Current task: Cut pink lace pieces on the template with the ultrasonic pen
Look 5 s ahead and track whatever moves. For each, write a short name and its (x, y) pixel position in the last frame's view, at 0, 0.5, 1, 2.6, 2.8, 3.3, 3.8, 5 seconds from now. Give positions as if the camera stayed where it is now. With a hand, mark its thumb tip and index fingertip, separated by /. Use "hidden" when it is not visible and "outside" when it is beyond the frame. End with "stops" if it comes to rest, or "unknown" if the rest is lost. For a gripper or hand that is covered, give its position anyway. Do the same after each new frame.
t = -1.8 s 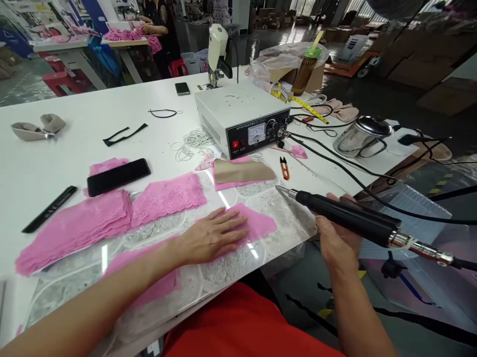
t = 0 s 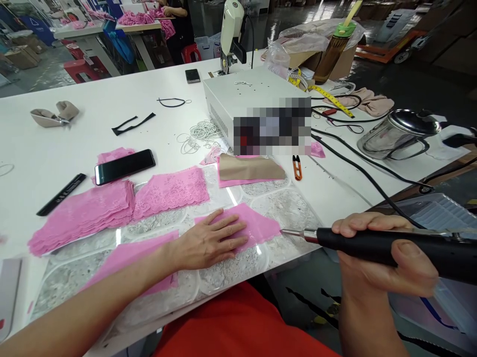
black ultrasonic cutting pen: (395, 249) (357, 249) (240, 285) (152, 345) outside outside outside outside
left hand: (233, 255)/(247, 240) (226, 257)/(236, 240) (213, 255)/(220, 238) (157, 290)/(174, 277) (162, 307)/(177, 284) (167, 311)/(181, 279) (170, 314)/(184, 280) (171, 314)/(185, 276)
right hand: (383, 238)/(372, 231) (381, 231)/(369, 224) (312, 256)/(286, 242) (255, 278)/(243, 260) (227, 297)/(214, 274) (212, 295)/(200, 267) (215, 302)/(202, 274) (210, 309)/(196, 278)

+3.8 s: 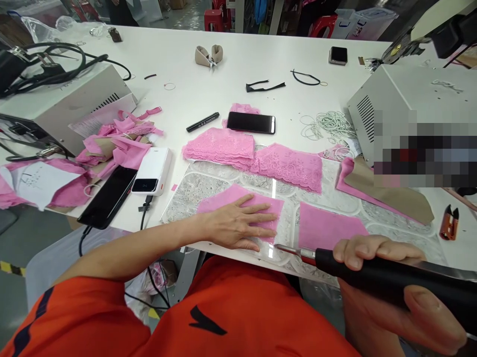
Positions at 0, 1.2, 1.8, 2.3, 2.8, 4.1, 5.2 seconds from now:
black ultrasonic cutting pen: (399, 281) (395, 277) (389, 278) (350, 254) (321, 235) (273, 233) (260, 233)
left hand: (258, 252)/(273, 236) (259, 253)/(274, 234) (260, 254)/(275, 235) (219, 204)/(230, 200) (228, 201)/(237, 196) (235, 197)/(242, 190) (238, 196)/(246, 188)
right hand: (412, 292)/(381, 256) (409, 295)/(384, 256) (393, 284)/(374, 260) unknown

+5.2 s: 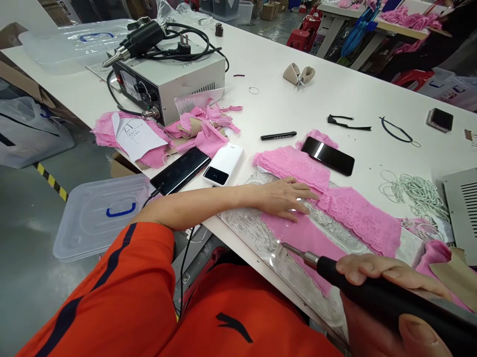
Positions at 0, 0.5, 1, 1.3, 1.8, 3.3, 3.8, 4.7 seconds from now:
black ultrasonic cutting pen: (399, 301) (396, 293) (365, 259) (360, 250) (349, 236) (354, 231) (435, 246) (444, 243)
left hand: (297, 220)/(307, 216) (268, 210)/(273, 213) (244, 214)/(263, 217) (243, 215)/(262, 219) (243, 217)/(260, 220) (257, 228)/(264, 217) (258, 222)/(268, 217) (262, 224)/(271, 220)
right hand: (409, 313)/(391, 281) (406, 298)/(390, 269) (367, 255)/(361, 230) (357, 243)/(350, 220) (344, 233)/(338, 213) (342, 220)/(341, 212) (423, 230)/(423, 221) (401, 217)/(400, 214)

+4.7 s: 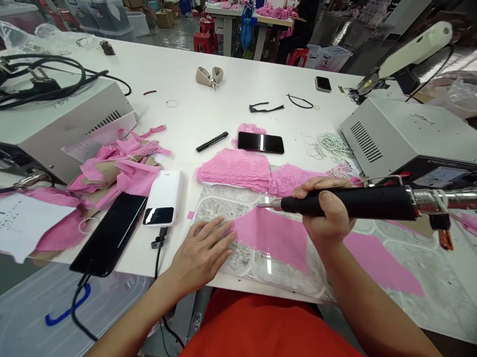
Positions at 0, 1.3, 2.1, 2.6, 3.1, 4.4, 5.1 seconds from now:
black ultrasonic cutting pen: (349, 203) outside outside outside outside (472, 283) (410, 238)
left hand: (228, 246)/(236, 236) (287, 259)/(294, 236) (287, 259)/(297, 238) (289, 260)/(296, 239) (290, 261)/(296, 239) (293, 264)/(298, 238) (263, 256)/(265, 233)
right hand: (318, 193)/(317, 190) (449, 244)/(449, 230) (444, 239)/(433, 228) (475, 264)/(450, 245) (462, 269)/(441, 247) (461, 276)/(444, 255) (387, 227)/(384, 217)

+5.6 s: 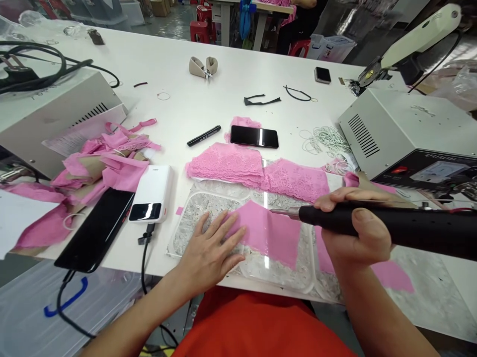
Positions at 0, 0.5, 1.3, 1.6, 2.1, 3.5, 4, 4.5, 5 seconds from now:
black ultrasonic cutting pen: (376, 222) (356, 215) (314, 208) (311, 207) (315, 206) (299, 211) (278, 218) (282, 215) outside
left hand: (241, 253)/(246, 230) (238, 255)/(241, 232) (231, 260)/(234, 236) (232, 261)/(233, 235) (232, 261)/(233, 235) (228, 264)/(228, 238) (227, 262)/(227, 238) (226, 261)/(226, 237) (271, 258)/(284, 251)
right hand: (354, 210)/(350, 201) (333, 203)/(331, 198) (298, 197)/(296, 190) (294, 198)/(292, 193) (302, 198)/(299, 190) (286, 203)/(285, 196) (261, 210)/(262, 200) (263, 207)/(263, 199) outside

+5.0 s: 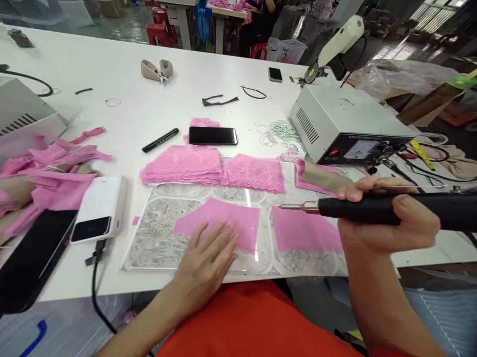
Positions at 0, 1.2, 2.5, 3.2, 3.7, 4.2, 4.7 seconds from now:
black ultrasonic cutting pen: (395, 210) (370, 204) (449, 225) (447, 224) outside outside outside
left hand: (228, 251)/(238, 241) (286, 246)/(285, 230) (280, 240)/(286, 228) stops
right hand: (387, 202)/(375, 190) (354, 198)/(352, 186) (426, 217)/(424, 207) (423, 214)/(421, 208) outside outside outside

